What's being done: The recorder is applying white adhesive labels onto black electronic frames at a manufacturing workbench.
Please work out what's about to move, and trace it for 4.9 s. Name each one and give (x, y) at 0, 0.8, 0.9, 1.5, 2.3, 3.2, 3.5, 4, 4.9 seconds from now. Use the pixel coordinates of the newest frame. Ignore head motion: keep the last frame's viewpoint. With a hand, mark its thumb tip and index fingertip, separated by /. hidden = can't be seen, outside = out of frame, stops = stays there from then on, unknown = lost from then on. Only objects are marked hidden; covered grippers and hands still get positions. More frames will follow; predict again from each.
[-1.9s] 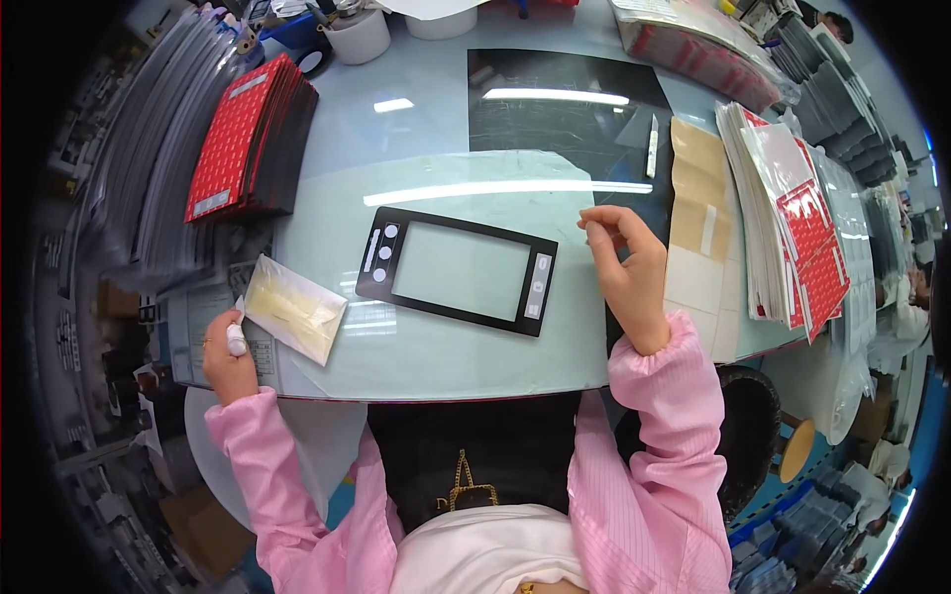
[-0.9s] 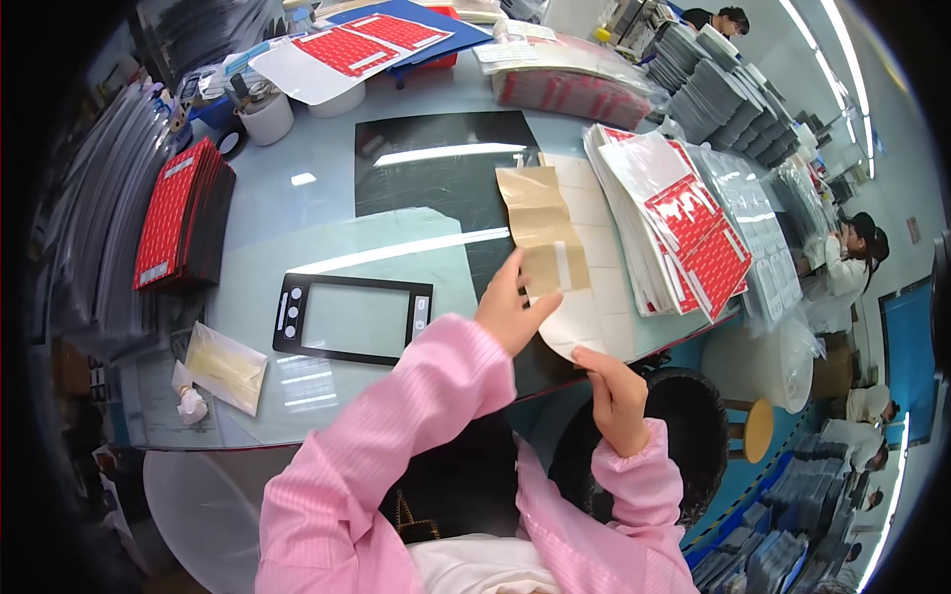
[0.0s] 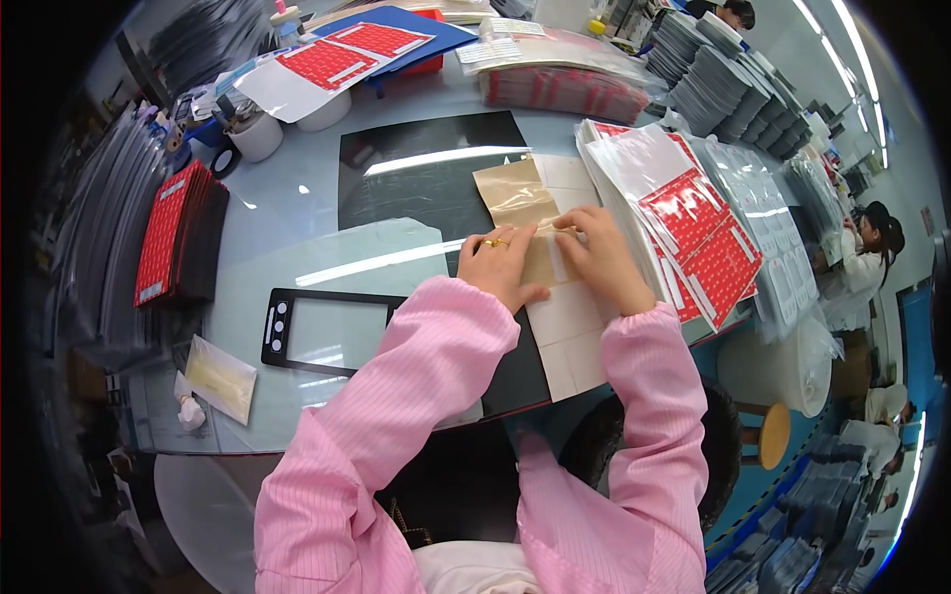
black rectangular frame panel: (336, 331) (336, 331) (336, 331) (386, 326) (397, 328) stops
tan and white backing sheet: (535, 255) (561, 250) stops
white adhesive label strip: hidden (656, 294) (629, 297) (340, 325) (346, 337) stops
left hand: (541, 294)/(528, 227) (476, 300)/(436, 200) (349, 331)/(299, 244) (358, 386)/(323, 334) (359, 411)/(353, 384) (360, 412)/(352, 381) (360, 412)/(352, 381) (359, 413)/(351, 379) (356, 411)/(346, 372)
right hand: (562, 236)/(564, 226) (687, 295)/(689, 284) (652, 298)/(659, 285) (339, 304)/(342, 291) (350, 326)/(351, 312) stops

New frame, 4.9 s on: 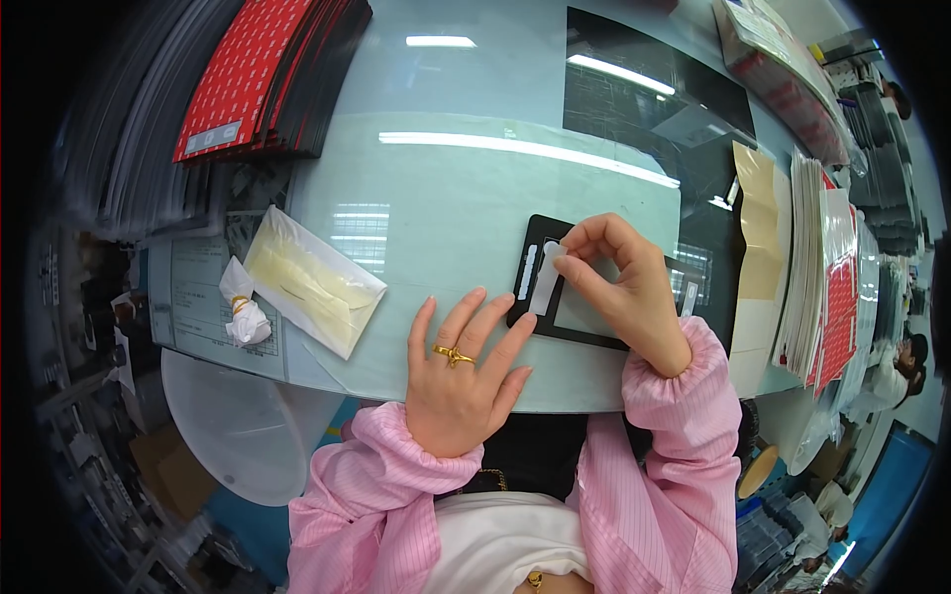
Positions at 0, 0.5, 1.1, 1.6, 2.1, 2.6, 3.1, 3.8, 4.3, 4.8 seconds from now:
white cloth-wrapped wiper: (244, 306) (244, 306) (244, 306) (280, 390) (518, 350) (523, 333) (527, 325) (527, 311) (533, 291) (535, 276)
white adhesive label strip: (545, 281) (548, 281) (536, 288) (553, 281) (554, 280) (561, 271) (562, 268) (560, 265) (562, 253) (567, 242)
left hand: (516, 368)/(527, 322) (515, 365)/(536, 321) (307, 339)/(271, 296) (285, 398)/(278, 379) (506, 373)/(533, 360) (515, 362)/(532, 342) (514, 346)/(539, 333) (509, 337)/(537, 319) (520, 317)/(547, 300) (519, 302)/(547, 286)
right hand: (560, 264)/(569, 246) (569, 254)/(578, 245) (584, 246)/(587, 237) (569, 244)/(576, 238) stops

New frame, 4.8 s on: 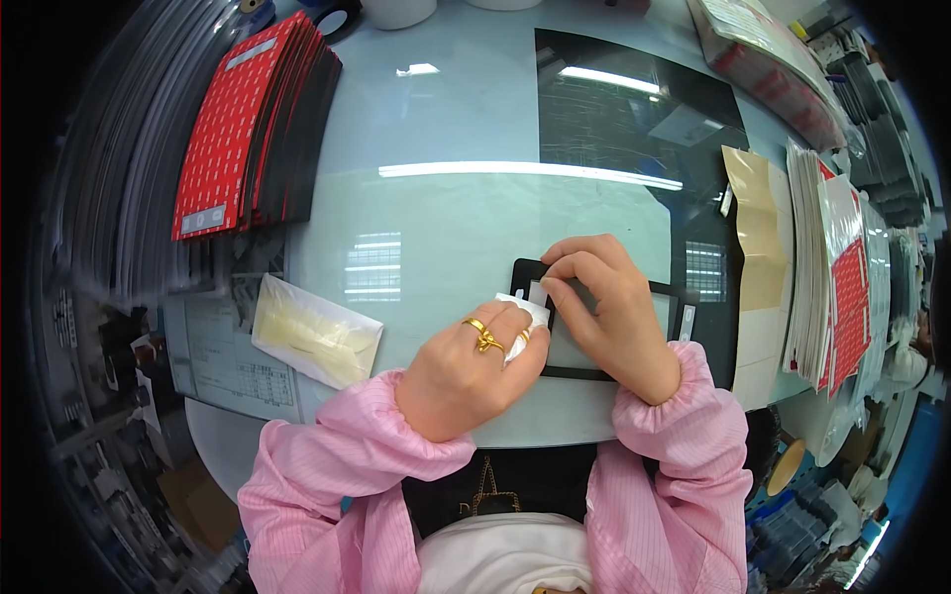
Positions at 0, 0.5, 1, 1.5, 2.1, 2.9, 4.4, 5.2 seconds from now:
white cloth-wrapped wiper: (519, 324) (523, 283) (509, 361) (513, 344) (518, 325) (238, 347) stops
white adhesive label strip: (538, 297) (530, 379) stops
left hand: (511, 344)/(535, 329) (517, 296)/(543, 281) (504, 382)/(530, 363) (514, 275)/(537, 260) (504, 350)/(527, 337) (288, 369)/(254, 326) (528, 405)/(522, 304) (522, 392)/(517, 299)
right hand: (555, 284)/(558, 277) (569, 265)/(562, 248) (591, 387)/(609, 265) (596, 383)/(611, 261) (596, 384)/(613, 259) (585, 404)/(587, 308) (551, 442)/(542, 419) (515, 511)/(511, 499)

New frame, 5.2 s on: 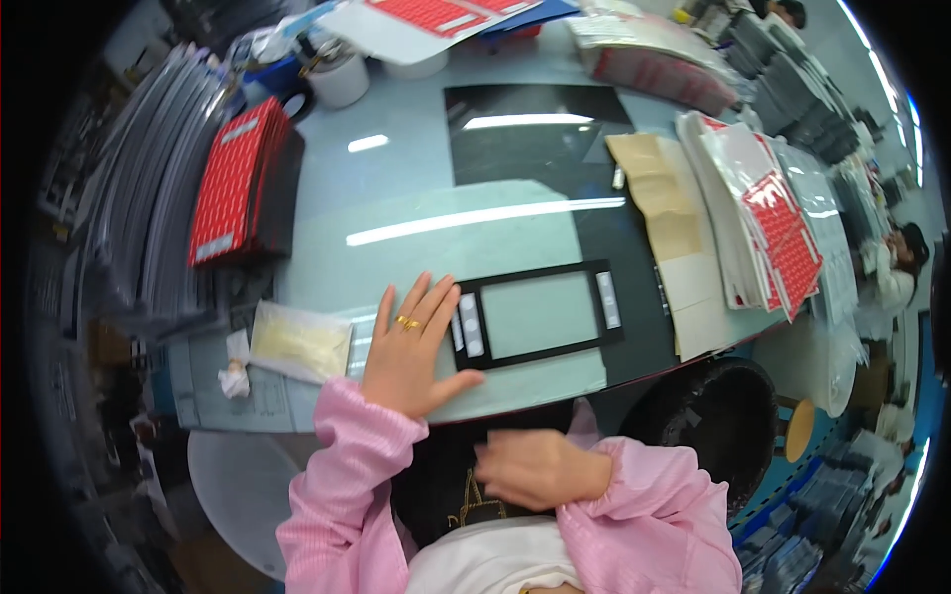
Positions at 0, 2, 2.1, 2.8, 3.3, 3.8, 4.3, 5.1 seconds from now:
black rectangular frame panel: (538, 315) (531, 307) (528, 307) (525, 284) (505, 290) (484, 287) stops
left hand: (477, 373)/(454, 291) (470, 350)/(468, 307) (469, 354)/(467, 315) (500, 412)/(499, 374) (504, 464)/(511, 418) (470, 428)/(460, 395) (482, 390)/(435, 307) (463, 374)/(430, 310)
right hand: (492, 484)/(484, 469) (577, 354)/(610, 269) (576, 355)/(610, 271) (559, 341)/(607, 273) (550, 382)/(592, 302) (546, 380)/(572, 307) (510, 362)/(539, 292) (504, 358)/(531, 295)

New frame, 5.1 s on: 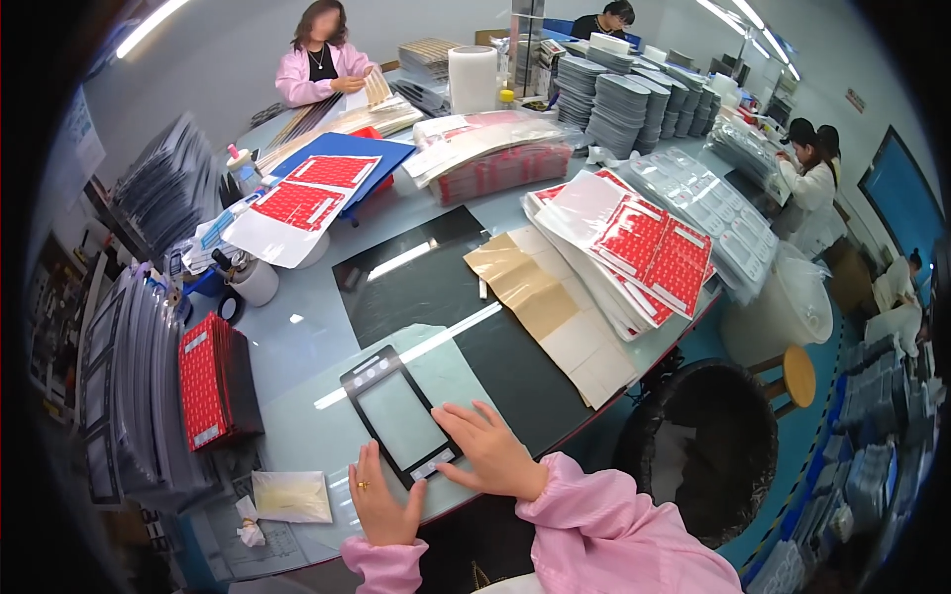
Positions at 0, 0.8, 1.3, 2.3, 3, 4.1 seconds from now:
left hand: (420, 486)/(374, 446) (431, 478)/(376, 438) (440, 482)/(377, 422) (432, 488)/(367, 433) (425, 499)/(413, 476) (420, 499)/(402, 483)
right hand: (441, 464)/(439, 411) (454, 457)/(446, 410) (405, 382)/(395, 353) (470, 450)/(461, 426) (469, 469)/(456, 446) (553, 315)/(572, 270)

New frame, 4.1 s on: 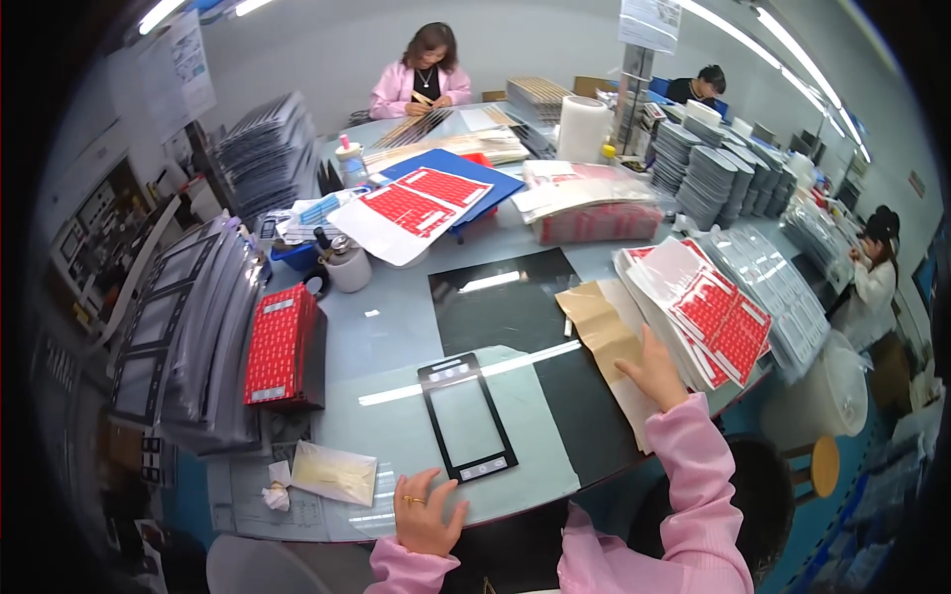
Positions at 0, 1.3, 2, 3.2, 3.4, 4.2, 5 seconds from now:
tan and white backing sheet: (618, 358) (583, 404) (631, 431) (595, 458) (601, 455) (595, 454) (607, 436)
left hand: (461, 504)/(450, 485) (584, 433)/(584, 409) (618, 459)/(604, 434) (587, 437)/(583, 434) (589, 436)/(587, 435) (593, 434)/(591, 423) (586, 440)/(596, 424)
right hand: (618, 362)/(642, 324) (645, 420)/(642, 408) (660, 442)/(663, 435) (613, 439)/(614, 443) (618, 434)/(618, 443) (607, 436)/(602, 430) (635, 430)/(614, 417)

